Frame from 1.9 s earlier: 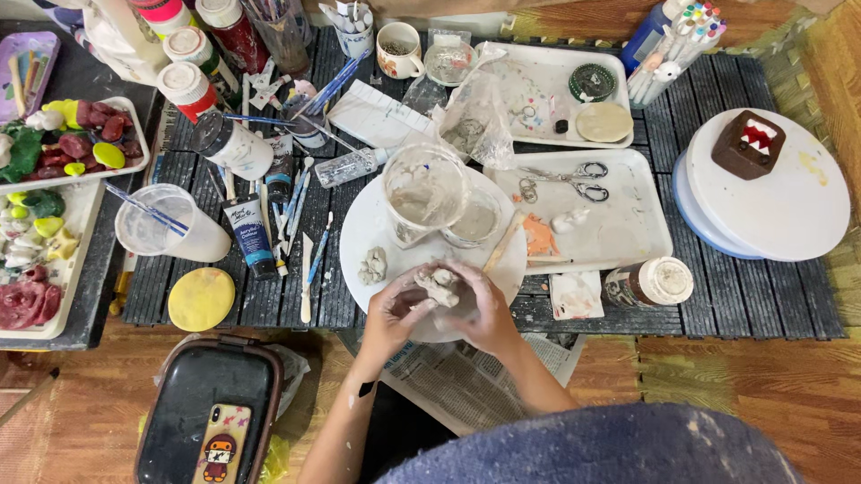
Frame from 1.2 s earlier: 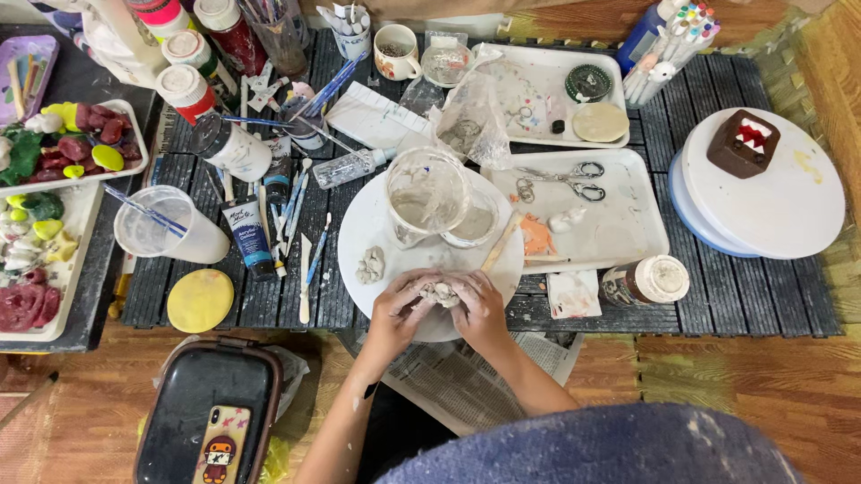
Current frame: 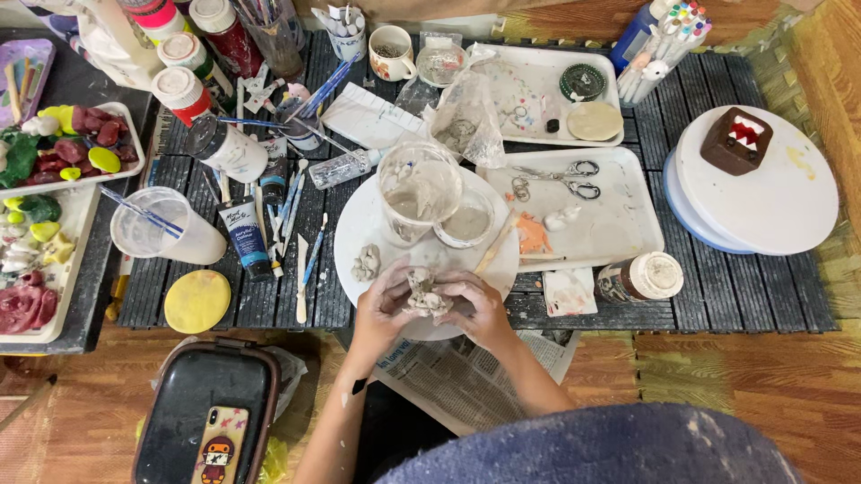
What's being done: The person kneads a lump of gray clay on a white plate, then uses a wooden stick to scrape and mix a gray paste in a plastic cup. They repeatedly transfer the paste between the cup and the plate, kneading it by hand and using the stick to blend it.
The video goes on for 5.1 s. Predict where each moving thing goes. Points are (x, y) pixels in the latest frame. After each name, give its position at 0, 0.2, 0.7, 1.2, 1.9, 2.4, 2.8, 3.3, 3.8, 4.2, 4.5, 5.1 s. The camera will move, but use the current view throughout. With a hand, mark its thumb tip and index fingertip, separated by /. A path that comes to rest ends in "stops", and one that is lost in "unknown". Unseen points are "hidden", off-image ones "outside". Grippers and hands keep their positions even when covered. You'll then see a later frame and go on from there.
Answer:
large lump of gray clay: (425, 296) (425, 297) (415, 301) (421, 292) (440, 284) (427, 296) (418, 297) (416, 300) (414, 301) (420, 302) (426, 299) (425, 306)
left hand: (426, 312)/(406, 261) (423, 312)/(413, 276) (419, 310)/(396, 282) (421, 298)/(405, 269) (434, 322)/(407, 251) (435, 340)/(393, 253) (402, 333)/(387, 264) (395, 317)/(397, 288) (419, 314)/(410, 275) (414, 306)/(408, 293) (410, 310)/(411, 289) (425, 330)/(413, 292)
right hand: (436, 316)/(440, 288) (434, 320)/(438, 290) (427, 324)/(430, 286) (435, 300)/(437, 284) (461, 283)/(457, 259) (413, 320)/(423, 268) (418, 319)/(425, 273) (417, 319)/(421, 283) (427, 309)/(416, 279) (428, 303)/(429, 290) (424, 310)/(429, 289) (430, 320)/(436, 305)

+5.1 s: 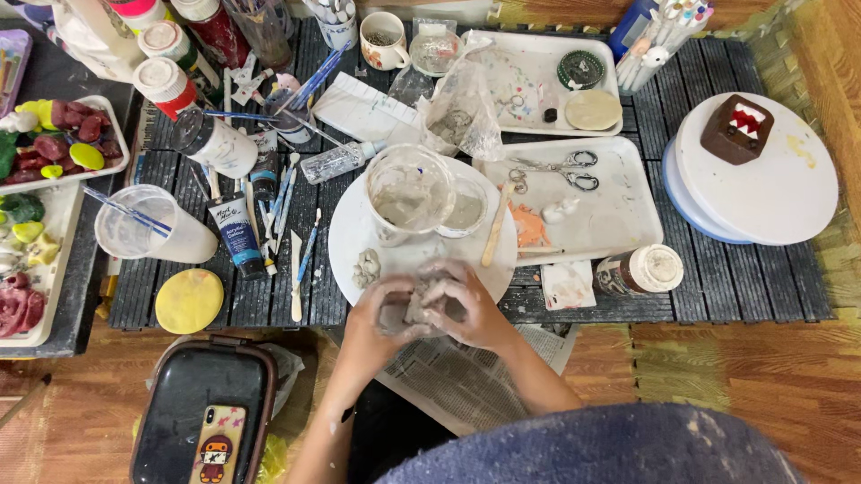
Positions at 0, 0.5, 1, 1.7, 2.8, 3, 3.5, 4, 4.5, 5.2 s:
large lump of gray clay: (421, 304) (414, 296) (418, 284) (415, 313) (421, 303) (422, 307) (419, 302) (422, 299) (432, 311) (445, 291)
left hand: (422, 328)/(408, 289) (411, 316)/(406, 279) (406, 298)/(405, 274) (404, 335)/(413, 296) (411, 335)/(409, 285) (415, 347)/(416, 283) (420, 318)/(403, 297) (417, 306)/(410, 286) (419, 325)/(411, 280) (433, 317)/(432, 272)
right hand: (427, 317)/(432, 302) (426, 306)/(420, 279) (436, 282)/(419, 269) (437, 317)/(421, 299) (436, 296)/(432, 257) (438, 319)/(432, 281) (439, 316)/(429, 291) (443, 300)/(435, 283) (448, 338)/(441, 286) (442, 313)/(445, 272)

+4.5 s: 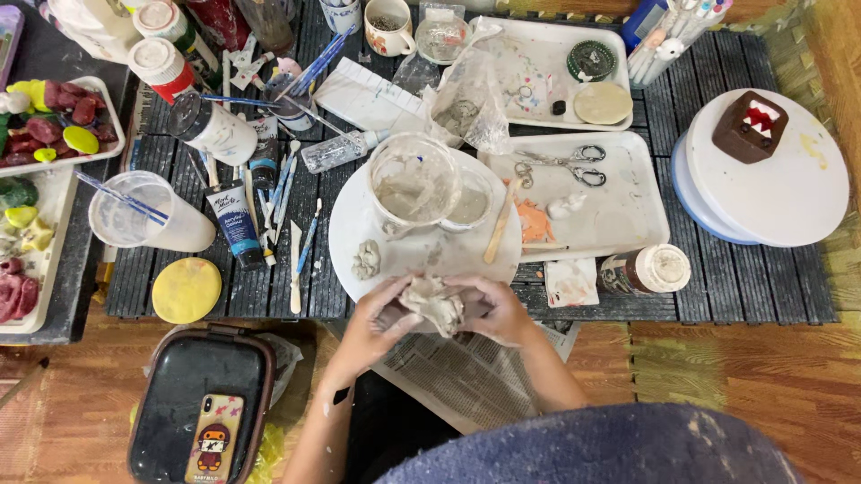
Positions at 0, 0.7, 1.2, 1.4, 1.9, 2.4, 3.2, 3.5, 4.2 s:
large lump of gray clay: (433, 304) (447, 284) (443, 286) (436, 282) (428, 294) (435, 286) (427, 275) (441, 281) (441, 298)
left hand: (420, 318)/(413, 273) (435, 310)/(435, 264) (437, 298)/(431, 273) (426, 289)/(426, 263) (425, 288)/(416, 271) (436, 303)/(424, 267) (419, 286)/(412, 258) (443, 310)/(422, 266) (444, 311)/(430, 289)
right hand: (449, 331)/(443, 278) (444, 307)/(447, 265) (451, 284)/(447, 270) (478, 286)/(444, 262) (429, 322)/(430, 264) (443, 297)/(437, 272) (449, 303)/(448, 257) (450, 301)/(456, 272) (444, 292)/(451, 288)

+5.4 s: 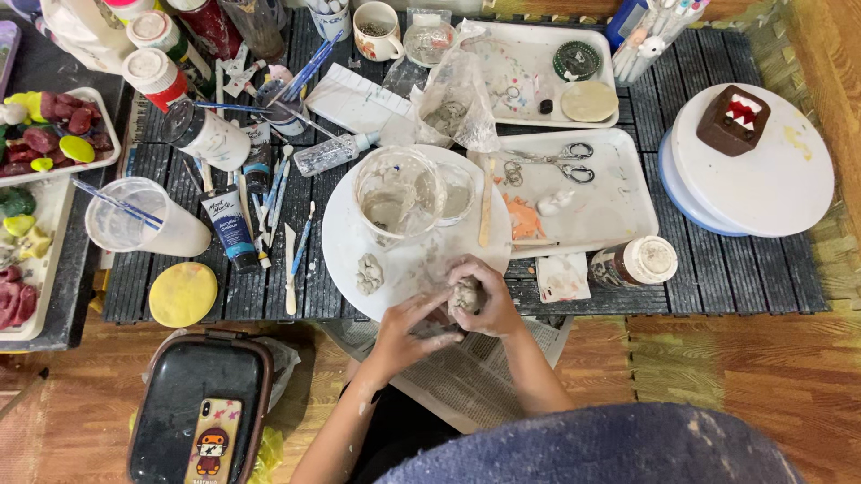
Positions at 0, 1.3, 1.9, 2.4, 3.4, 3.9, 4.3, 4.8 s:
large lump of gray clay: (465, 297) (465, 298) (450, 273) (441, 275) stops
tall clay-smeared clear plastic cup: (397, 195) (399, 263) (378, 262) (370, 264) (413, 264) (419, 261) (421, 267) (382, 282)
flat wooden stick: (486, 206) (486, 206) (486, 206) (507, 210) hidden hidden hidden (403, 272)
left hand: (454, 342)/(449, 294) (393, 238)/(377, 198) (366, 226)/(340, 193) (367, 236)/(323, 202) (403, 265)/(376, 212) (399, 267)/(378, 215) (388, 268)/(378, 221) (377, 260)/(339, 225)
right hand: (456, 313)/(455, 284) (445, 308)/(441, 280) (437, 287)/(444, 253) (518, 238)/(528, 220) (444, 282)/(425, 264) (454, 281)/(447, 277) (464, 293)/(454, 277) (433, 299)/(411, 290)

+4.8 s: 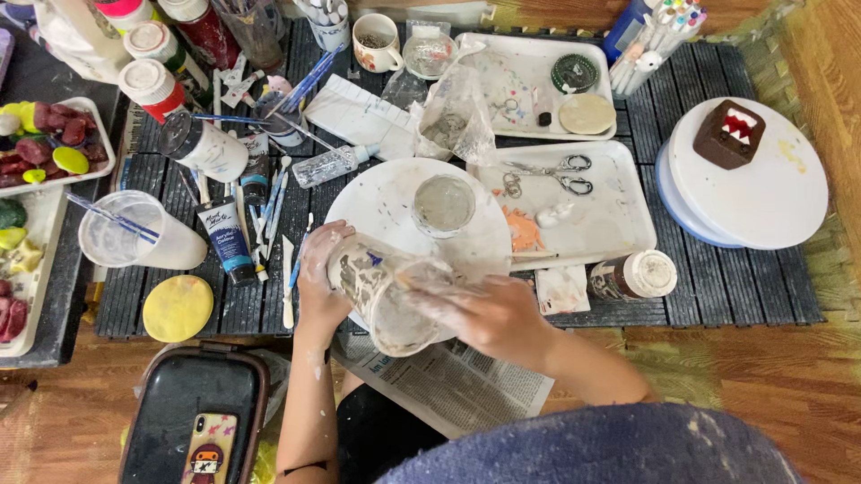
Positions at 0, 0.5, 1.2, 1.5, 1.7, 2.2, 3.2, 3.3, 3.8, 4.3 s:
tall clay-smeared clear plastic cup: (385, 290) (386, 276) (364, 264) (385, 248) (398, 216) (409, 187) (420, 170) (421, 172) (422, 171) (424, 164)
flat wooden stick: (410, 284) (391, 271) (406, 276) (451, 255) (503, 233) (506, 232) (507, 239) (508, 240) (507, 234) (508, 228)
left hand: (379, 267)/(342, 232) (381, 263)/(336, 242) (360, 244)/(312, 212) (368, 239)/(320, 205) (343, 213)/(326, 165) (345, 169)/(371, 137) (389, 151)/(433, 139) (389, 148)/(437, 144) (394, 147)/(442, 139) (384, 140)/(415, 124)
right hand: (436, 308)/(415, 299) (417, 290)/(397, 274) (452, 307)/(440, 303) (489, 274)/(490, 265) (537, 246)/(538, 240) (530, 260)/(535, 251) (510, 260)/(520, 243) (509, 256)/(516, 242) (513, 255)/(516, 242) (531, 254)/(520, 248)

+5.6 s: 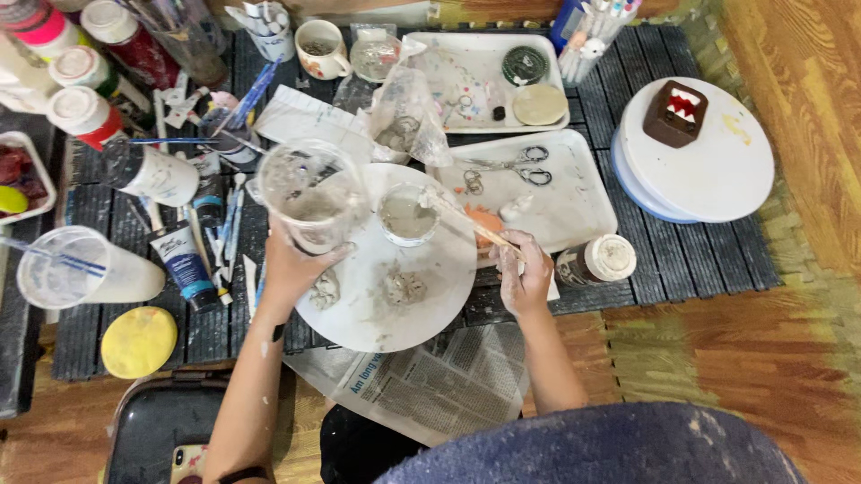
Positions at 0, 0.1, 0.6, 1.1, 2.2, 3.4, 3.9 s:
tall clay-smeared clear plastic cup: (312, 198) (313, 197) (303, 219) (307, 222) (317, 203) stops
flat wooden stick: (471, 223) (450, 226) (459, 230) (444, 228) (441, 209) (441, 215) (433, 214)
left hand: (347, 249)/(301, 202) (350, 252)/(306, 202) (351, 262)/(318, 217) (339, 267)/(280, 209) (427, 288)/(379, 231) (437, 289)/(388, 230) (441, 286)/(393, 231)
right hand: (500, 244)/(499, 236) (493, 243)/(491, 235) (499, 247)/(500, 236) (486, 245)/(485, 233) (454, 192)/(453, 185) (455, 196)/(455, 187) (444, 199)/(444, 195)

